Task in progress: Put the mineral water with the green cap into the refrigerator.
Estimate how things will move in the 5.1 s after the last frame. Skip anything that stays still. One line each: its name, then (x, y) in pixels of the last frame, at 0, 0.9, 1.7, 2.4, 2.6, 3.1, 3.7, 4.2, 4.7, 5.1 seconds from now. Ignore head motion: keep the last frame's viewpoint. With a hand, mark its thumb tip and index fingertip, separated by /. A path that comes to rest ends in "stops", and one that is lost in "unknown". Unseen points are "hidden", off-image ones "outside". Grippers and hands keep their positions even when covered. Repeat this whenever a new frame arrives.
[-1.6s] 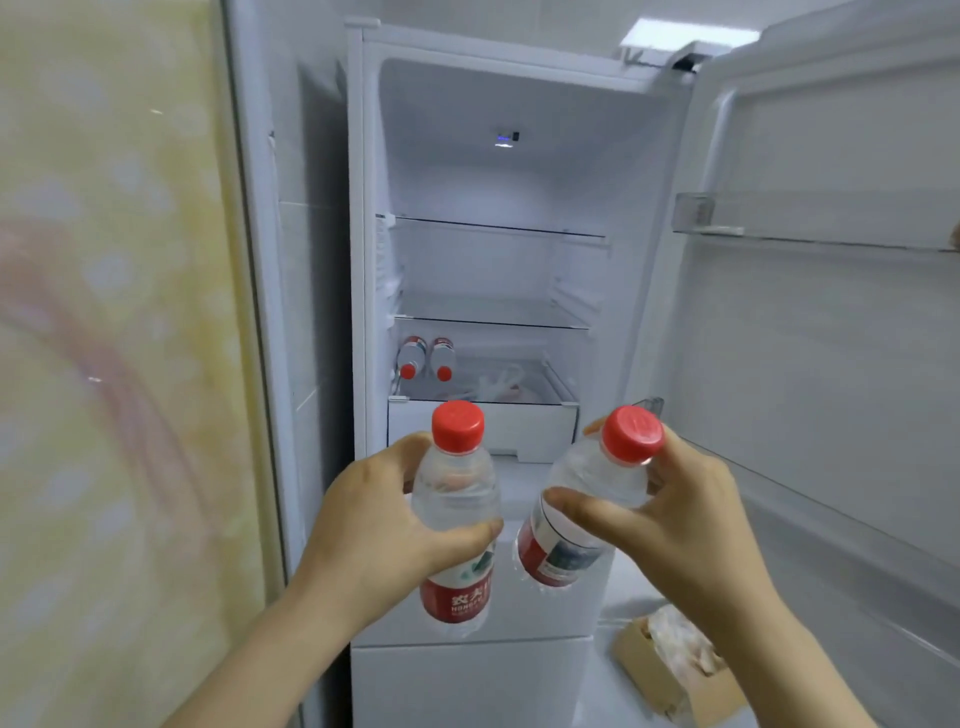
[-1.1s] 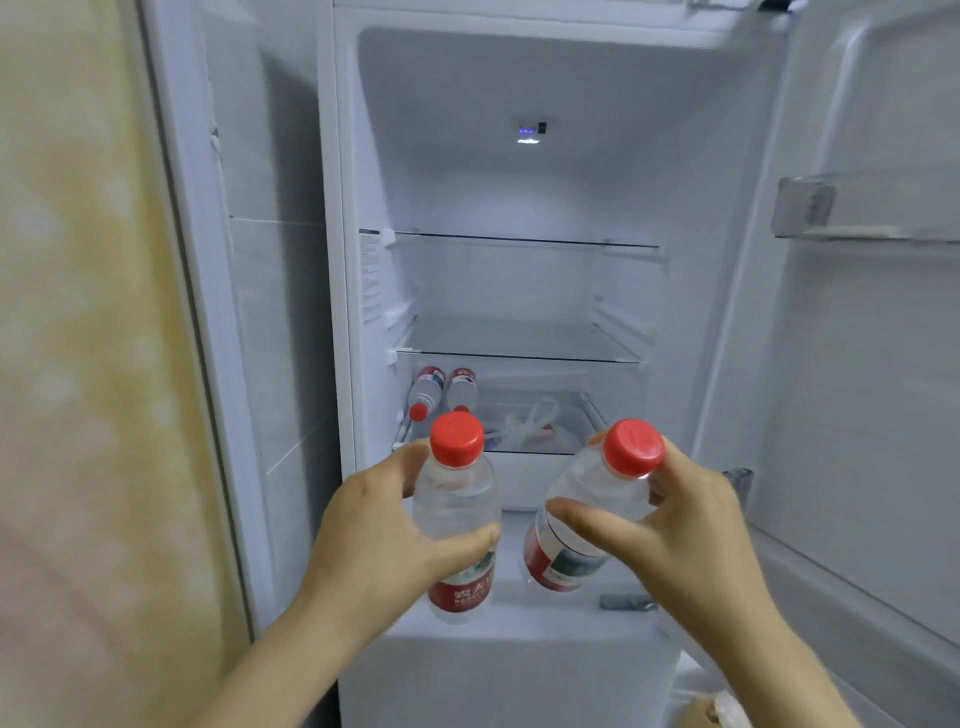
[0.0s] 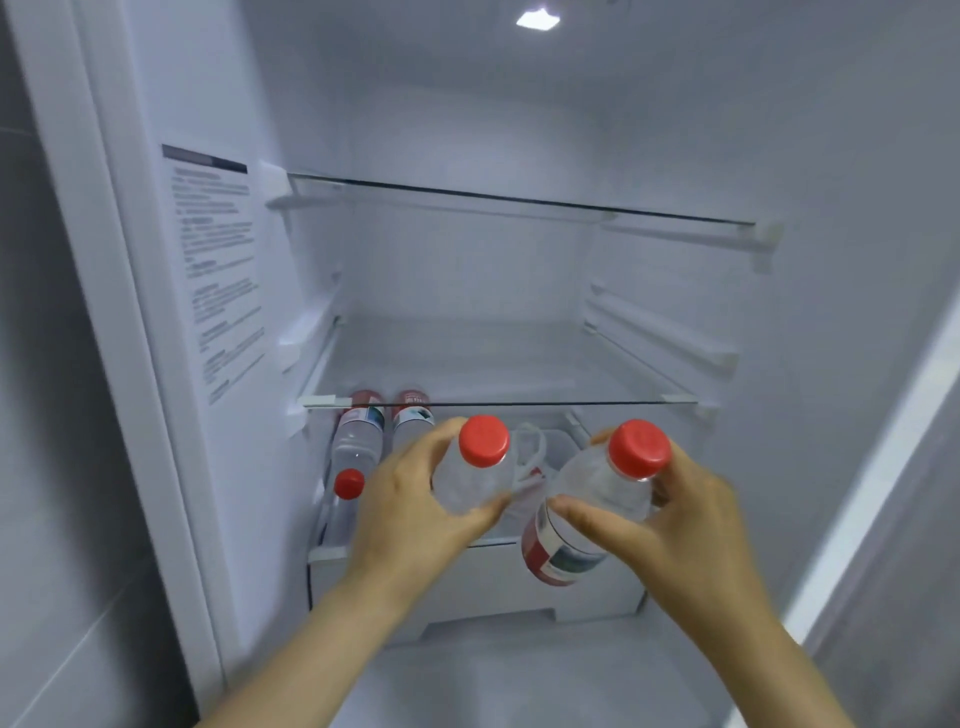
red-capped water bottle: (470, 474) (467, 472) (474, 471) (481, 469) (471, 459) (460, 437) stops
red-capped water bottle: (591, 503) (586, 471) (560, 478) (536, 481) (531, 477) (523, 469) (494, 434) stops
left hand: (526, 504)/(497, 437) (499, 506)/(462, 439) (467, 515)/(469, 451) (485, 547)/(499, 462) (495, 525)/(484, 450) (484, 490)/(457, 428) (480, 484)/(454, 424) (479, 476)/(449, 424) (492, 495)/(489, 450) (637, 575)/(643, 520)
right hand: (551, 511)/(592, 462) (566, 465)/(588, 427) (539, 503)/(571, 452) (522, 548)/(543, 463) (512, 542)/(532, 460) (527, 488)/(539, 444) (506, 451)/(507, 424) (500, 447)/(516, 419) (534, 509)/(541, 461) (692, 598)/(696, 535)

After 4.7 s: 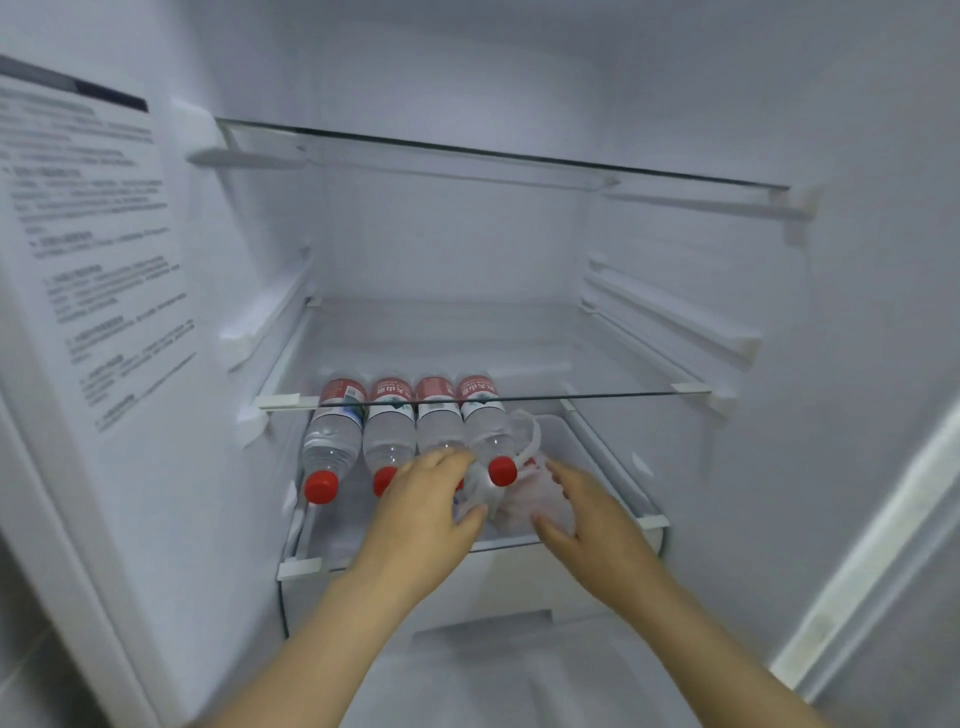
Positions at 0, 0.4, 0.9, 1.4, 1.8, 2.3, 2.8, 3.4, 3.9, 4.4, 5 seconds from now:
left hand: (484, 498)/(480, 447) (652, 595)/(655, 528) outside unknown
right hand: (530, 511)/(536, 456) (713, 620)/(716, 546) outside unknown

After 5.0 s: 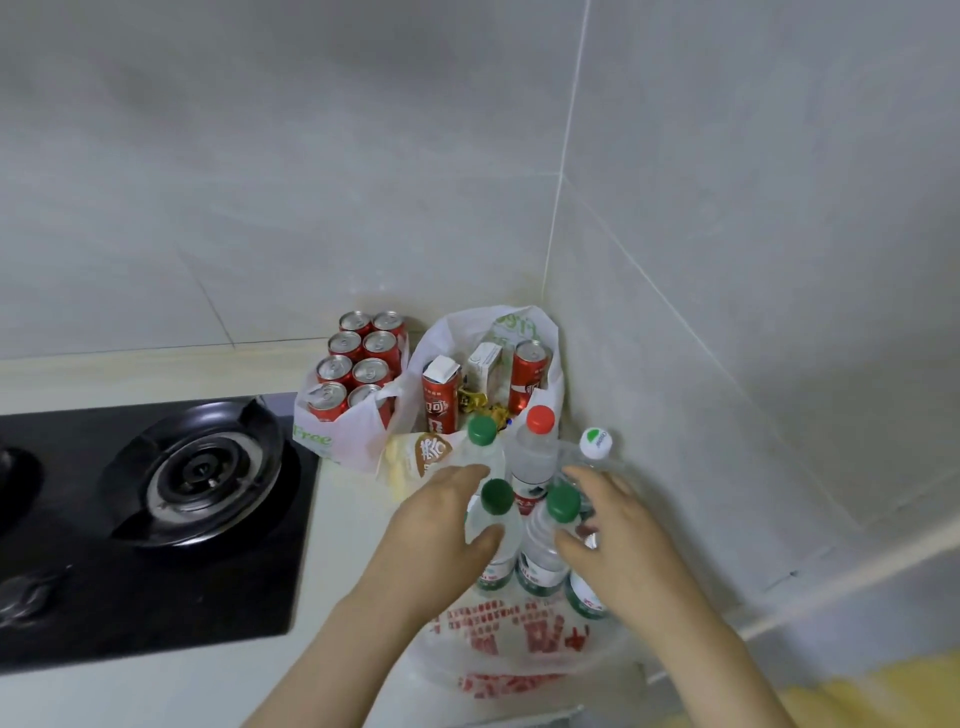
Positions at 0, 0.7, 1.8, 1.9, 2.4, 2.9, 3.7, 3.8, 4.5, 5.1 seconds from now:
green-capped water bottle: (494, 536) (481, 564) (391, 519) (366, 508) (149, 581) outside hidden hidden hidden hidden
green-capped water bottle: (546, 542) (538, 575) (515, 518) (503, 506) (403, 478) outside hidden hidden hidden hidden
left hand: (506, 515)/(495, 448) (502, 568)/(498, 513) (404, 504)/(385, 485) (374, 470)/(350, 475) (122, 461)/(134, 491) unknown
right hand: (553, 527)/(559, 457) (524, 580)/(527, 534) (482, 493)/(506, 491) (483, 467)/(505, 472) (326, 398)/(359, 424) outside unknown

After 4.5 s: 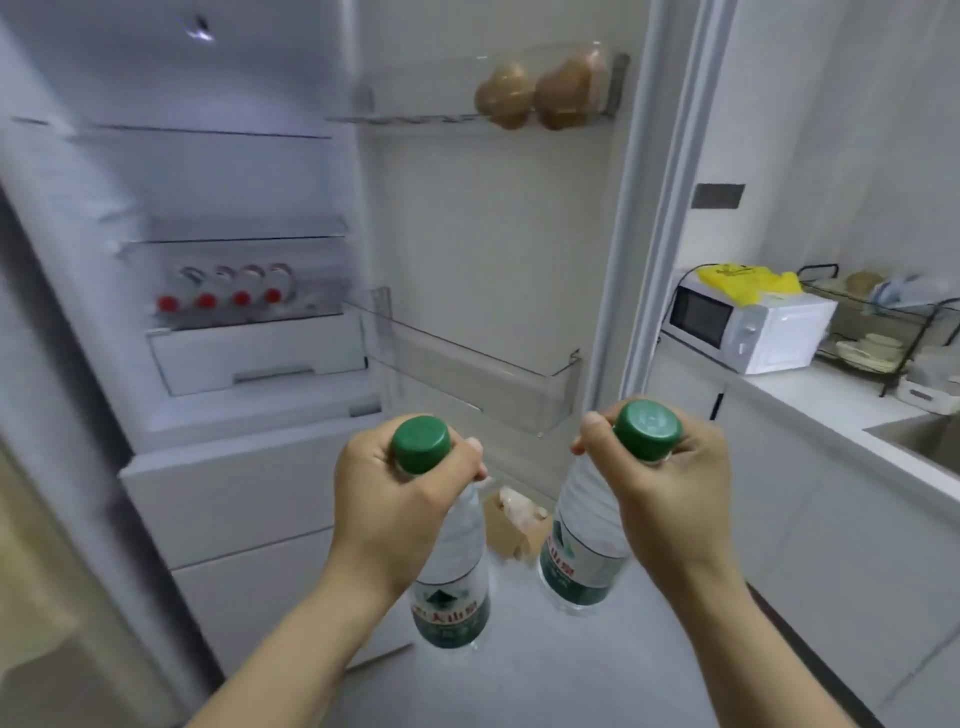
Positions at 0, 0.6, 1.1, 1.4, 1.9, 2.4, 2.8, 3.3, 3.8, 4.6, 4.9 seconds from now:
green-capped water bottle: (446, 540) (90, 424) (58, 376) (109, 327) (185, 279) (196, 260) (203, 267) (205, 265) stops
green-capped water bottle: (600, 513) (201, 369) (148, 324) (193, 290) (247, 262) (239, 254) (245, 256) (248, 237) (253, 249) (283, 270) (289, 267)
left hand: (476, 447)/(477, 479) (124, 342)/(125, 372) (85, 315)/(86, 337) (126, 275)/(131, 297) (192, 240)/(193, 257) (199, 222)/(198, 239) (214, 235)/(207, 252) (214, 233)/(207, 251) (212, 230)/(208, 250) (216, 233)/(210, 248) (215, 230)/(213, 244)
right hand: (589, 421)/(602, 454) (239, 306)/(280, 343) (186, 284)/(219, 314) (219, 259)/(240, 285) (259, 245)/(272, 267) (255, 241)/(264, 257) (261, 240)/(274, 261) (274, 218)/(278, 234) (272, 254)/(272, 255) (287, 298)/(302, 275) (293, 294)/(308, 273)

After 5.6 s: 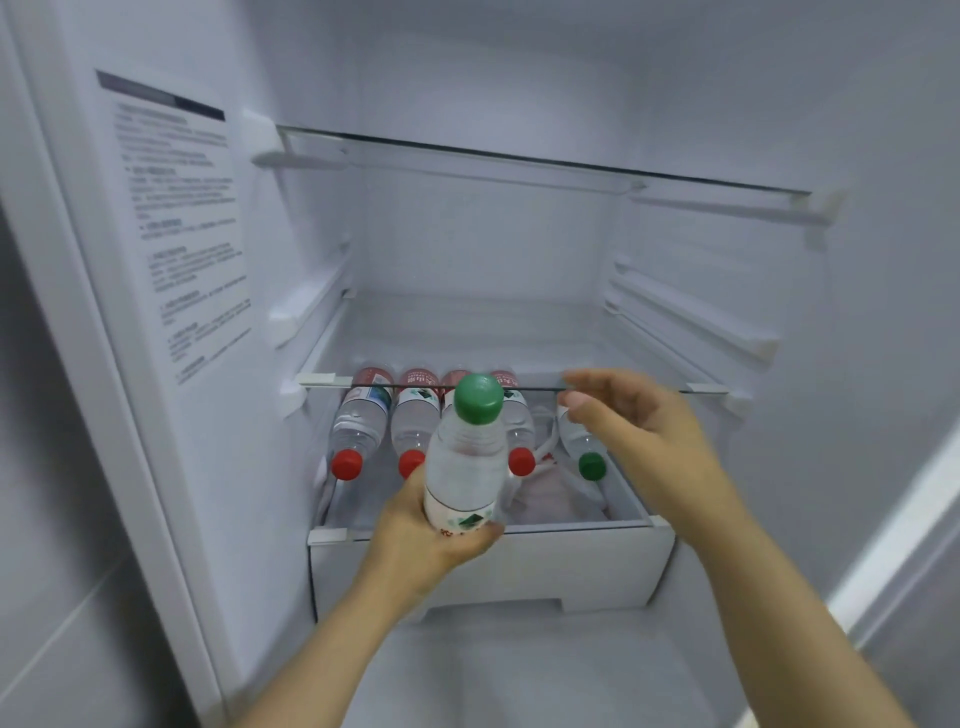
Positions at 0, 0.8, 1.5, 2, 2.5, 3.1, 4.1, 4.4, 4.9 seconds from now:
green-capped water bottle: (465, 462) (641, 502) (721, 492) (672, 471) (613, 437) (602, 416) (612, 424) (612, 424) hidden
green-capped water bottle: (581, 438) (581, 438) (587, 413) (569, 413) (559, 414) (562, 413) (568, 427) (568, 427) hidden
left hand: (502, 533)/(471, 482) (609, 563)/(592, 488) (594, 506)/(610, 451) (578, 463)/(584, 449) (568, 461)/(579, 438) (572, 464)/(584, 432) (803, 662)/(814, 604) unknown
right hand: (569, 397)/(561, 375) (692, 480)/(697, 474) (773, 457)/(777, 452) (712, 491)/(724, 487) (628, 499)/(620, 475) (623, 484)/(616, 442) outside unknown

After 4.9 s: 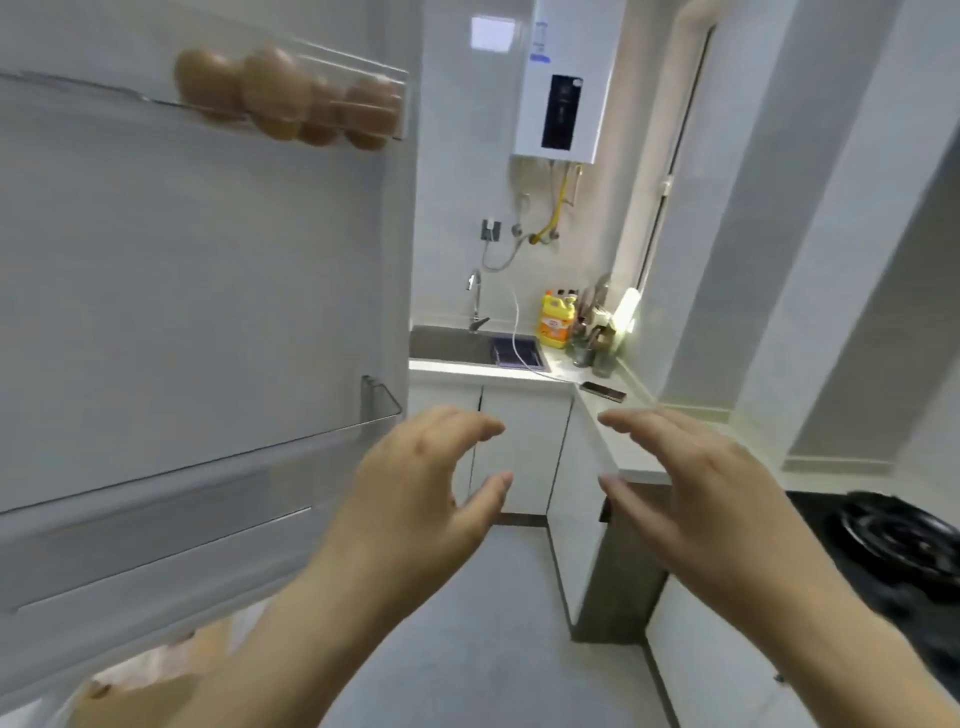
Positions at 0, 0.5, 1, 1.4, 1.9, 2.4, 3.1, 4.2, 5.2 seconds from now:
green-capped water bottle: hidden outside outside outside outside outside outside outside (864, 577)
left hand: (516, 469)/(516, 418) (897, 540)/(909, 492) outside outside outside outside outside outside outside/(941, 521)
right hand: (599, 490)/(596, 424) outside outside outside unknown

